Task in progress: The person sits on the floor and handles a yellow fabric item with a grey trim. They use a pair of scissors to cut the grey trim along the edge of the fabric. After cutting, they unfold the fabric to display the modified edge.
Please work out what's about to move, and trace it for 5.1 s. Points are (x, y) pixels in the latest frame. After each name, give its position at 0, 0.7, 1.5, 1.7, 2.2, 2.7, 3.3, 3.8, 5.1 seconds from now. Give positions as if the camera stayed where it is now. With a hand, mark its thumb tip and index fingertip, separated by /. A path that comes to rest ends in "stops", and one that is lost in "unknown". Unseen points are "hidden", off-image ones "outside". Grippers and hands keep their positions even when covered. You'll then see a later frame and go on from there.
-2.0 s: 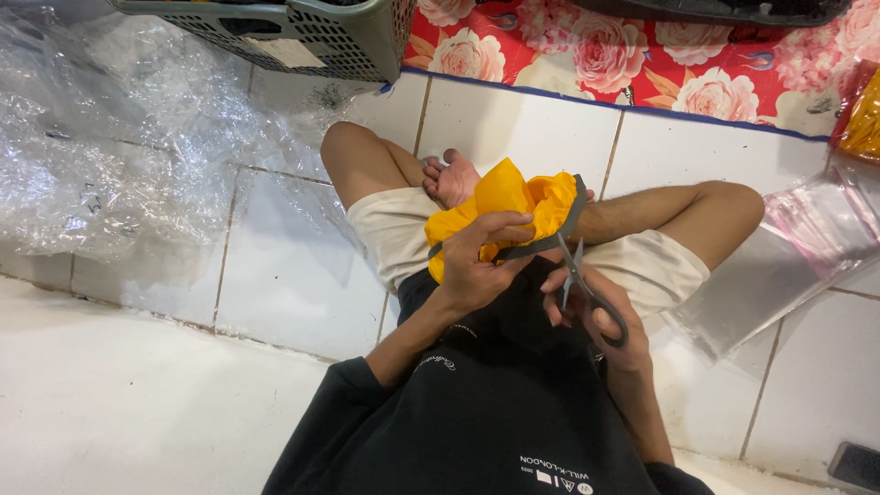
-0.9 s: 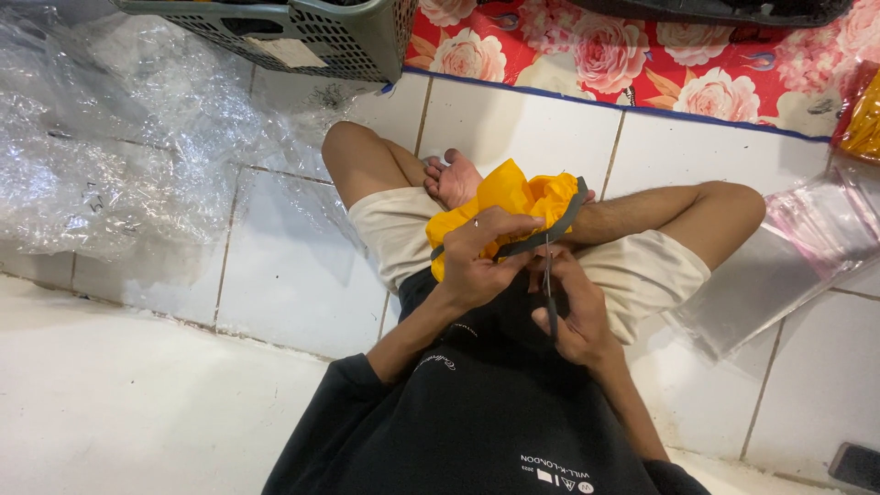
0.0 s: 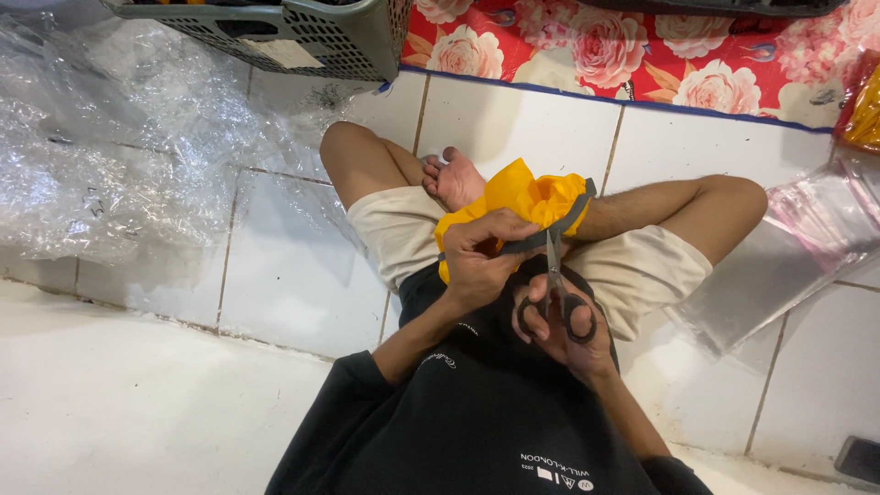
yellow fabric cover with grey trim: (514, 206) (500, 203) (500, 203) (500, 203) (499, 203) (495, 199) (498, 200) stops
black-handled scissors: (554, 279) (583, 275) (573, 265) (571, 264) (570, 262) (569, 253) (604, 217) (580, 254) (576, 249)
left hand: (545, 244)/(539, 226) (542, 240)/(540, 228) (543, 237)/(542, 223) (543, 237)/(539, 218) (542, 238)/(536, 217) (538, 227)/(535, 210) (541, 229)/(534, 196) (529, 231)/(524, 195) (530, 228)/(519, 193)
right hand: (595, 311)/(532, 295) (570, 297)/(590, 253) (573, 285)/(581, 253) (576, 283)/(580, 253) (576, 280)/(577, 252) (576, 265)/(573, 242) (581, 237)/(622, 201) (572, 271)/(590, 240) (570, 268)/(584, 237)

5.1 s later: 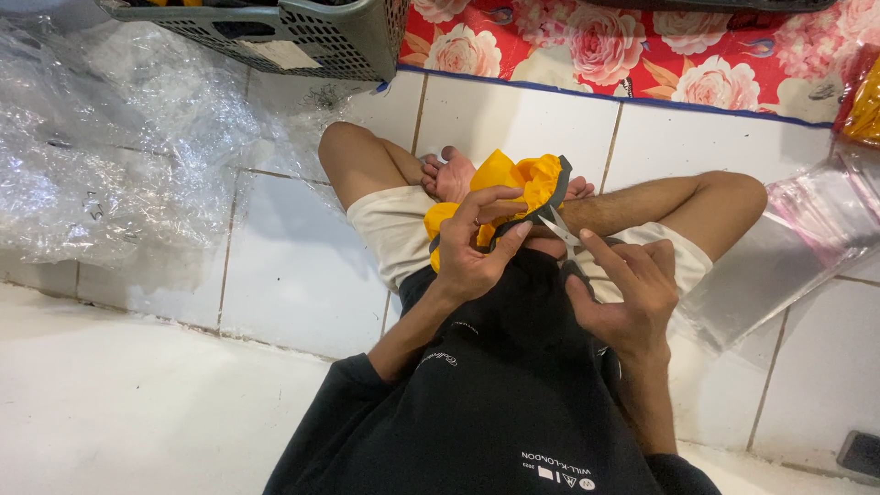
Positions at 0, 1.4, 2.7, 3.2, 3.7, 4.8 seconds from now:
black-handled scissors: (573, 246) (574, 240) (558, 241) stops
left hand: (527, 226)/(516, 190) (527, 221)/(513, 176) (519, 215)/(514, 171) (522, 219)/(512, 175) stops
right hand: (569, 266)/(582, 233) (569, 262)/(587, 229) (545, 264)/(566, 230) (543, 267)/(565, 233) (548, 262)/(559, 233) (549, 270)/(569, 238)

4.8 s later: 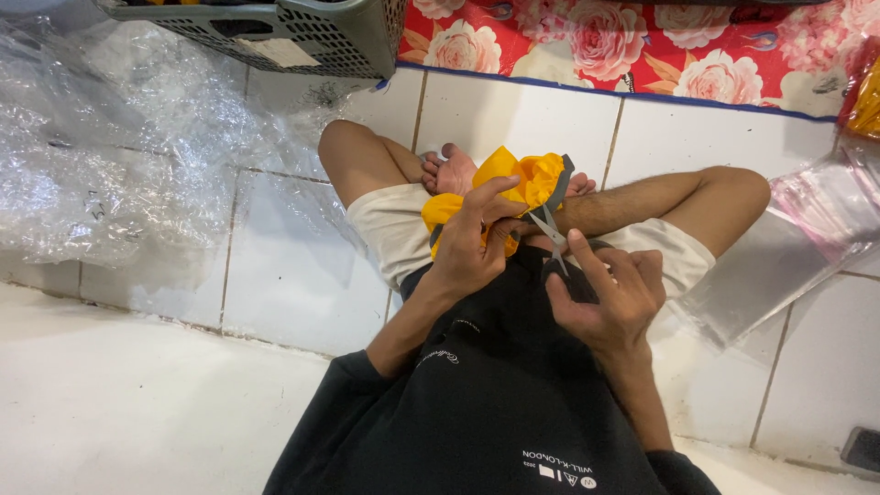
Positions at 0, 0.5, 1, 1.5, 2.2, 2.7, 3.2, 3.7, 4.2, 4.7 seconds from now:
right hand: (550, 267)/(570, 234) (548, 269)/(562, 238) (549, 269)/(562, 239) (556, 265)/(561, 243) (553, 264)/(565, 233) (555, 264)/(559, 235) (560, 270)/(582, 233) (550, 269)/(563, 234) (539, 273)/(552, 236) (549, 269)/(560, 236)

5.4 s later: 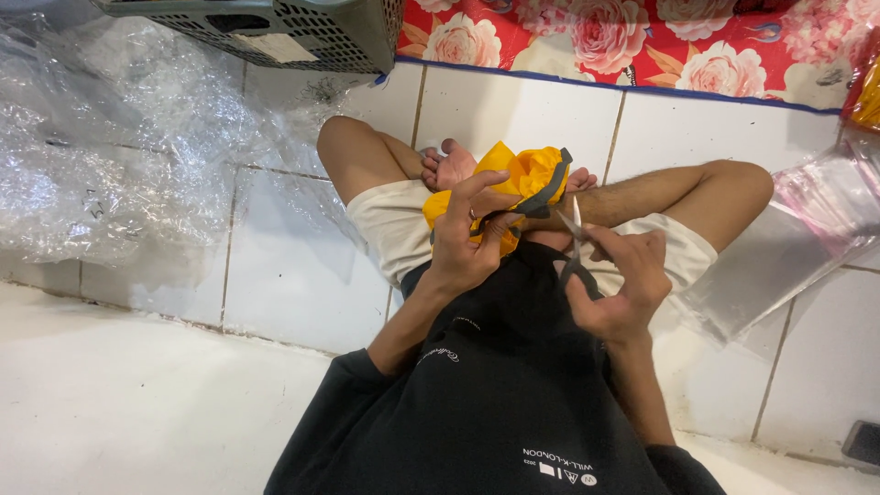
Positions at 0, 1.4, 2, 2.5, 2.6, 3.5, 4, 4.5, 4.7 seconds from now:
yellow fabric cover with grey trim: (500, 190) (469, 142) (483, 142) (526, 191) (530, 212) (521, 217) (515, 203) stops
black-handled scissors: (577, 239) (591, 217) (580, 222) (624, 220) (637, 214) (608, 222) (609, 221) (602, 229) (602, 223)
left hand: (515, 211)/(499, 172) (487, 176)/(463, 153) (484, 135)/(467, 127) (490, 216)/(517, 166) (491, 228)/(528, 180) (542, 241)/(554, 209) (544, 249)/(570, 213) (535, 249)/(568, 225) (540, 245)/(561, 205)
right hand: (564, 261)/(588, 226) (570, 223)/(586, 205) (558, 239)/(574, 221) (594, 216)/(625, 182) (600, 215)/(632, 182) (571, 241)/(579, 212) (571, 232)/(582, 205) (562, 241)/(581, 210) (566, 232)/(589, 191)

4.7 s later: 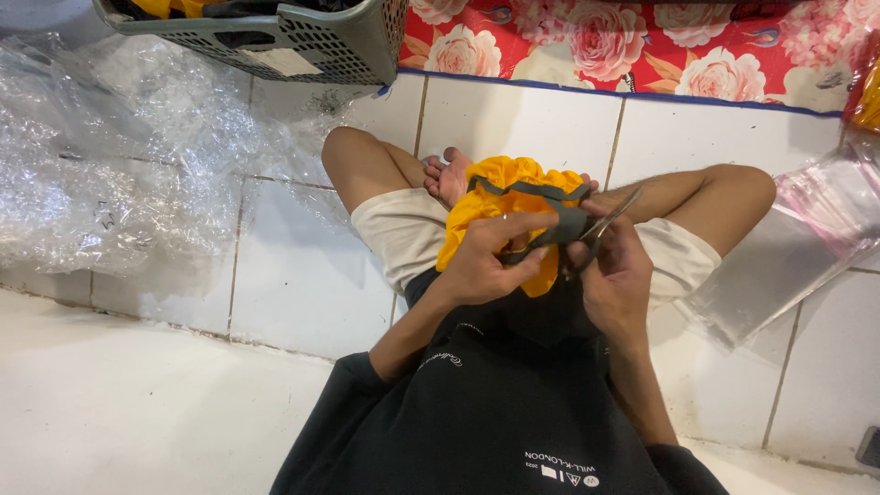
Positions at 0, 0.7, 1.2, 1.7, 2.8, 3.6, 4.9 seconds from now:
yellow fabric cover with grey trim: (514, 212) (530, 189) (537, 79) (556, 111) (592, 83) (580, 87) (651, 14)
black-handled scissors: (600, 228) (742, 130) (730, 133) (739, 121) stops
left hand: (541, 251)/(560, 211) (501, 184)/(498, 146) (554, 124)/(568, 95) (502, 157)/(511, 132) (439, 105)/(435, 81) (396, 119)/(419, 115) (405, 61)/(415, 55)
right hand: (566, 238)/(589, 197) (735, 144)/(751, 135) (737, 143)/(736, 146) (684, 117)/(686, 107) (726, 79)/(714, 76) (741, 116)/(727, 104) outside

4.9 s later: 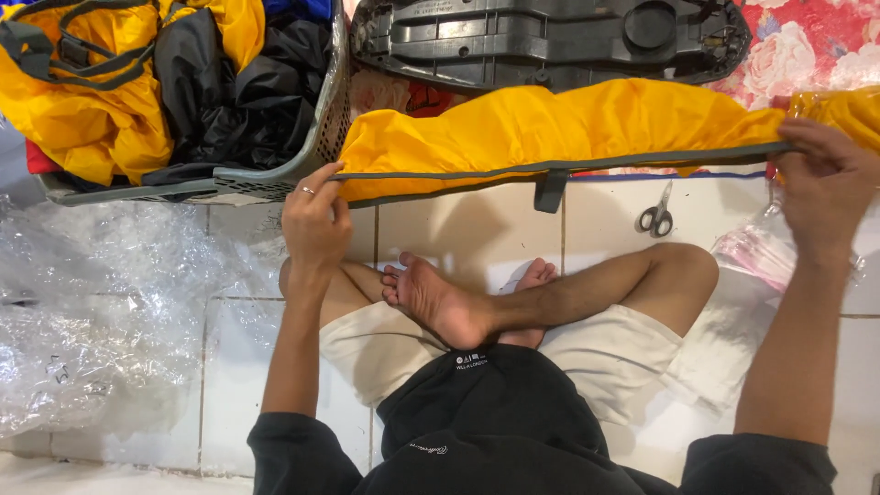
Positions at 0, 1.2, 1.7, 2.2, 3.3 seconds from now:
yellow fabric cover with grey trim: (557, 135) (514, 161) (509, 160) (513, 158) (509, 175)
left hand: (337, 196)/(346, 189) (463, 237)/(459, 228) (507, 232)/(505, 221) (510, 215)/(492, 194) (406, 221)/(401, 198)
right hand: (778, 153)/(780, 126) (654, 202)/(643, 187) (631, 190)/(640, 201) (630, 196)/(637, 187) (626, 206)/(643, 181)

